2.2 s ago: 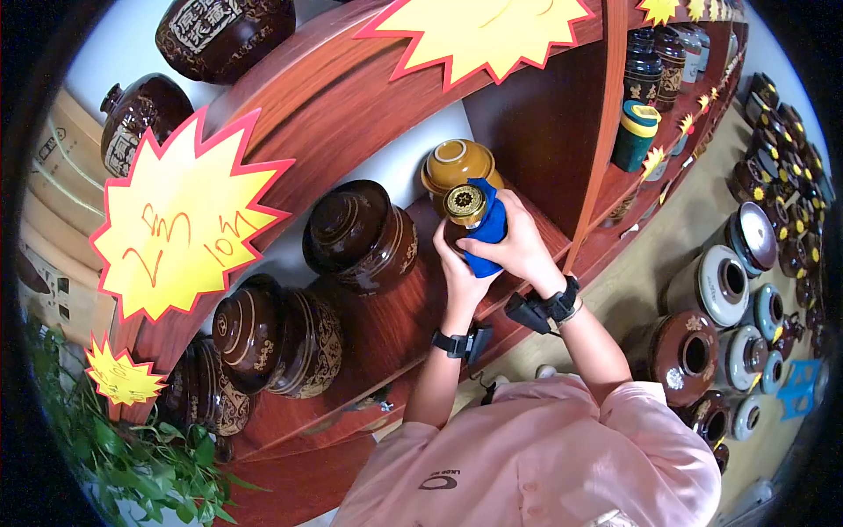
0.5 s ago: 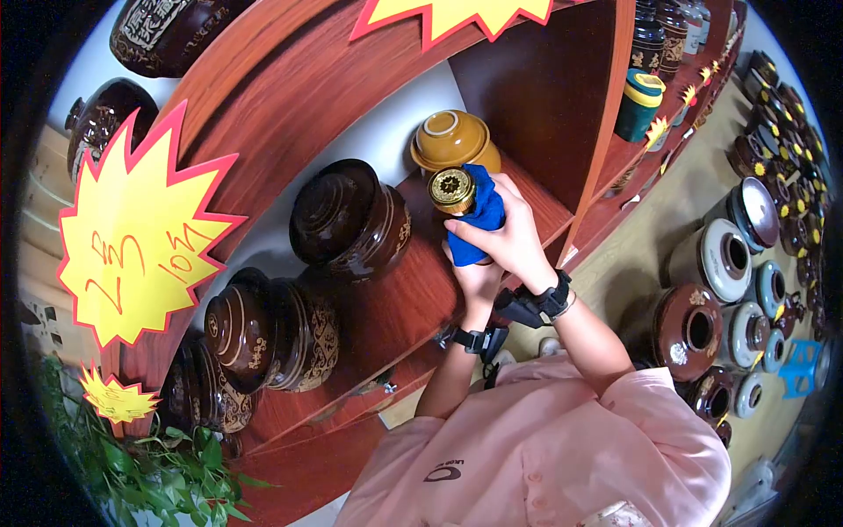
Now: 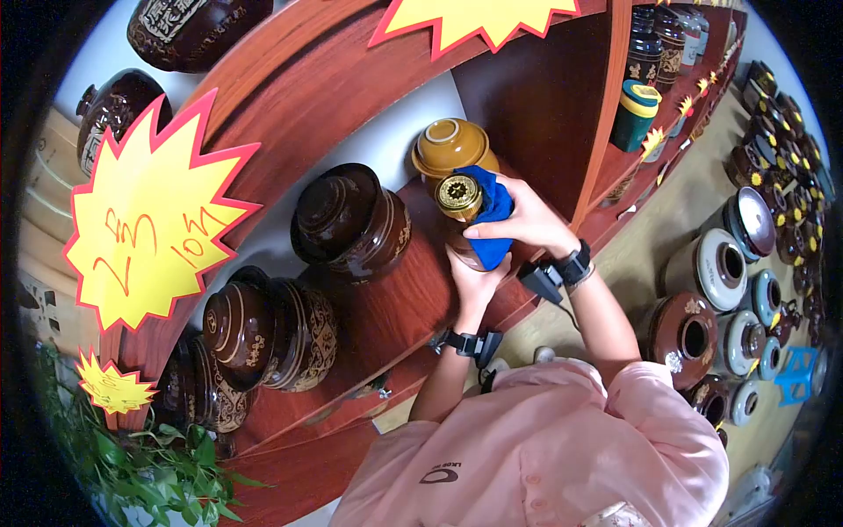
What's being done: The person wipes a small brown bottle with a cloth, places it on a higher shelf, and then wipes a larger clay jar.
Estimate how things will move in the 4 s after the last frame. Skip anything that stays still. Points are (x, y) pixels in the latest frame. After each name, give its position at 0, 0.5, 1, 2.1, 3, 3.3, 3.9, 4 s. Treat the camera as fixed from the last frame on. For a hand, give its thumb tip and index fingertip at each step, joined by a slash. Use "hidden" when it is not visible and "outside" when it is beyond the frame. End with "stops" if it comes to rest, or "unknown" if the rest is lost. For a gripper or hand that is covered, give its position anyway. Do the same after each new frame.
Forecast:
small brown bottle with gold cap: (462, 216) (462, 221) (461, 220) (464, 218) (464, 210) (480, 221) (479, 227) (480, 229)
blue cloth: (491, 215) (493, 211) (494, 211) (508, 246) (493, 223) (503, 233) (507, 255) (507, 255)
left hand: (510, 255)/(461, 225) (511, 255)/(463, 228) (513, 257)/(475, 231) (492, 289)/(476, 245) (483, 183)/(478, 176) stops
right hand: (469, 237)/(457, 181) (473, 240)/(440, 194) (467, 241)/(472, 181) (484, 274)/(502, 211) (461, 265)/(494, 186) (469, 270)/(495, 201) (491, 280)/(508, 229) (484, 278)/(500, 227)

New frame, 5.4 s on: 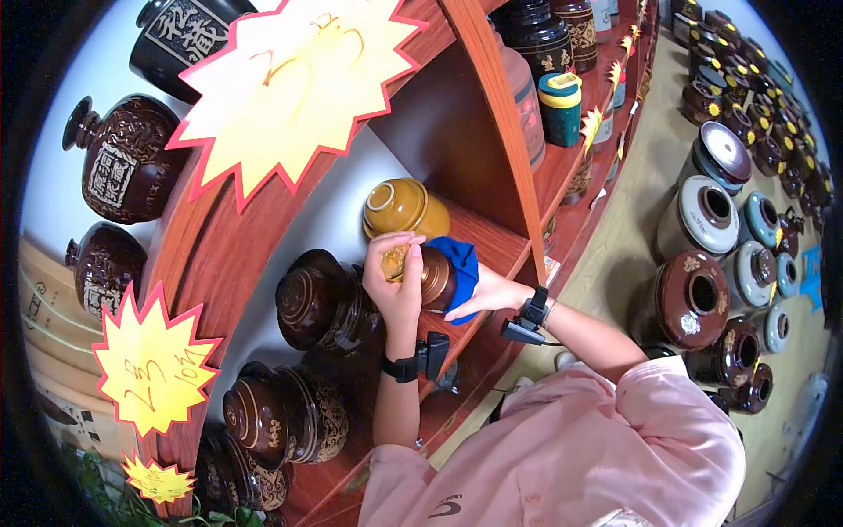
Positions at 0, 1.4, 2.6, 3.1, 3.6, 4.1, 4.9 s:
small brown bottle with gold cap: (432, 277) (428, 276) (399, 266) (406, 268) (414, 270) (421, 272) (429, 275)
blue cloth: (461, 273) (471, 283) (421, 261) (437, 262) (457, 276) (451, 271) (470, 284)
left hand: (412, 246)/(407, 239) (416, 271)/(374, 240) (407, 282)/(379, 245) (417, 270)/(383, 244) (417, 268)/(383, 245) (417, 267)/(384, 243) (420, 264)/(366, 244)
right hand: (449, 319)/(433, 248) (457, 322)/(442, 258) (407, 295)/(397, 244) (415, 286)/(409, 242) (425, 300)/(430, 250) (417, 309)/(421, 229) (453, 317)/(450, 255)

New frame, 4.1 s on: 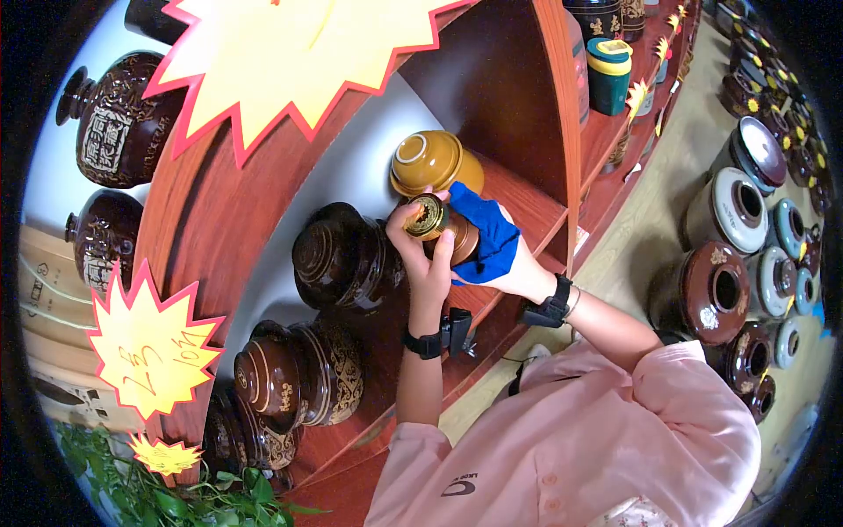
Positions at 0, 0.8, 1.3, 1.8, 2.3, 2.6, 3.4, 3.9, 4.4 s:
blue cloth: (487, 237) (503, 249) (501, 250) (502, 249) (504, 250) (501, 249) (468, 229) (499, 249) (499, 252)
left hand: (450, 229)/(415, 201) (452, 225)/(395, 200) (434, 193)/(411, 190) (433, 195)/(428, 189) (435, 196)/(430, 186) (433, 195)/(426, 185) (431, 195)/(421, 184) stops
right hand: (448, 275)/(458, 188) (482, 283)/(484, 217) (485, 280)/(487, 217) (488, 279)/(485, 218) (484, 280)/(482, 220) (478, 283)/(467, 228) (449, 267)/(430, 206) (475, 286)/(464, 231) (475, 286)/(462, 233)

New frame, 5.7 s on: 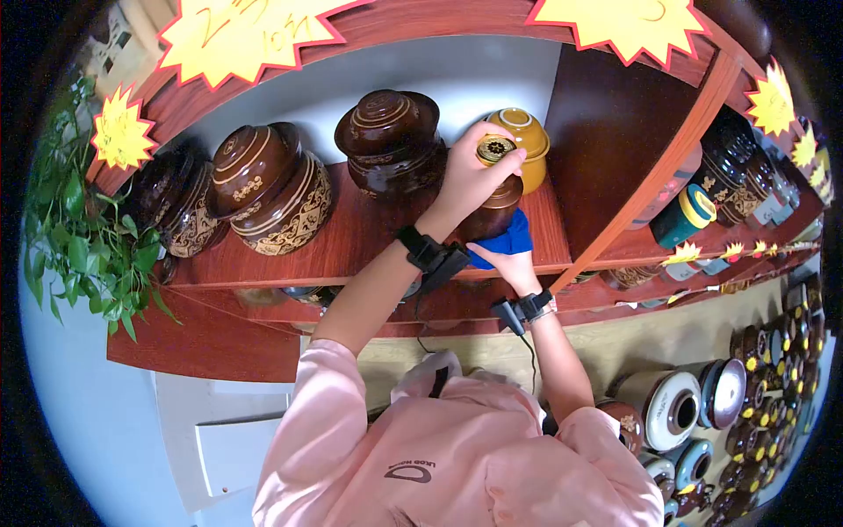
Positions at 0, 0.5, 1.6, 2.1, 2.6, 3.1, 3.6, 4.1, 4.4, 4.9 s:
blue cloth: (507, 237) (518, 190) (510, 235) (513, 236) (517, 237) (519, 239) (519, 241) (528, 202) (515, 185) (526, 190)
left hand: (520, 153)/(514, 141) (517, 153)/(510, 140) (520, 151)/(511, 140) (520, 150)/(507, 139) (519, 152)/(506, 140) (515, 175)/(484, 139) (502, 180)/(498, 133) (506, 141)/(524, 143) stops
right hand: (468, 248)/(498, 203) (479, 211)/(497, 156) (474, 252)/(499, 202) (479, 256)/(499, 203) (483, 254)/(499, 210) (486, 252)/(502, 210) (483, 256)/(497, 212) (478, 222)/(513, 158) (480, 190)/(493, 152) (519, 175)/(510, 164)

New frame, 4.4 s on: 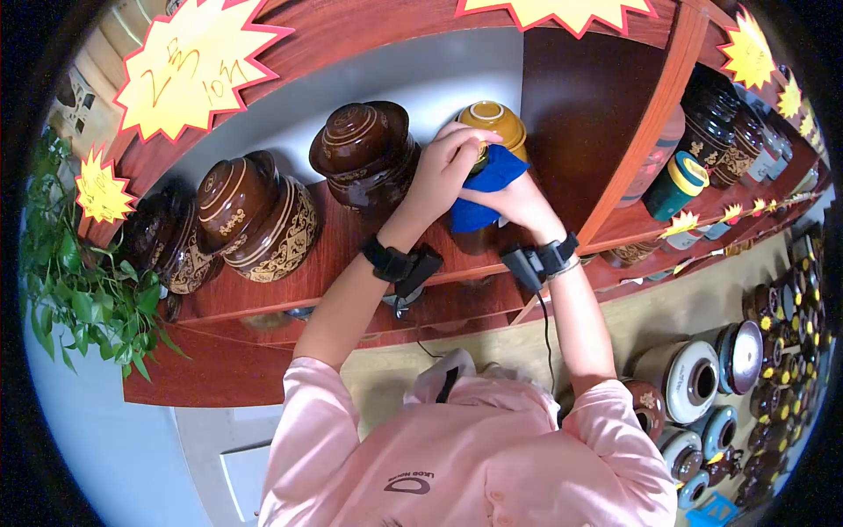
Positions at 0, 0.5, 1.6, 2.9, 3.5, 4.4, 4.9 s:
blue cloth: (490, 182) (504, 184) (497, 232) stops
left hand: (473, 141)/(495, 139) (471, 138)/(490, 140) (474, 137)/(492, 142) (478, 137)/(493, 141) (489, 162)/(479, 132) (502, 150)/(483, 144) (496, 149)/(490, 152)
right hand: (454, 192)/(464, 151) (494, 170)/(485, 160) (459, 248)/(478, 198) (461, 245)/(483, 192) (463, 247)/(482, 192) (463, 248)/(478, 195) (460, 248)/(475, 198)

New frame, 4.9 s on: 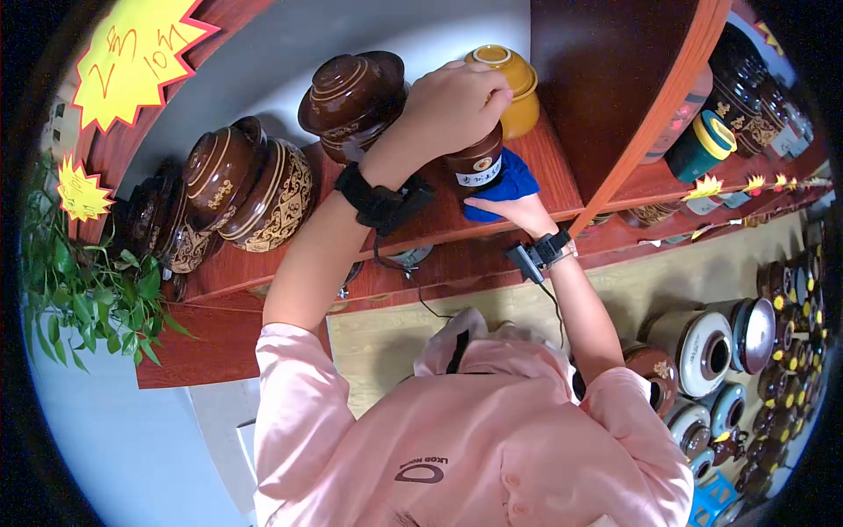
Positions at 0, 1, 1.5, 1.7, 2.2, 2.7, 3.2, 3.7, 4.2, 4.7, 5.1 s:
small brown bottle with gold cap: (476, 157) (461, 162) (462, 165) (470, 158) (478, 156) (472, 153) (470, 151) (462, 149) (463, 156) (448, 165) (452, 169)
blue cloth: (507, 183) (485, 156) (509, 142) (506, 162) (506, 182) (504, 181) (503, 183) (508, 176) (501, 170) (483, 139) (503, 138)
left hand: (502, 92)/(495, 96) (518, 97)/(505, 85) (518, 104)/(504, 94) (517, 105)/(505, 94) (516, 101)/(514, 95) (502, 99)/(500, 71) (489, 108)/(454, 82) (463, 123)/(469, 91) (492, 103)/(485, 91) (491, 102)/(493, 81) (487, 104)/(487, 87)
right hand: (466, 204)/(482, 149) (456, 133)/(458, 96) (476, 159)/(474, 111) (468, 190)/(475, 131) (468, 204)/(479, 150) (467, 207)/(475, 153) (469, 208)/(474, 152) (477, 201)/(480, 149) (463, 194)/(469, 136) (449, 145)/(452, 96) (468, 161)/(469, 105)

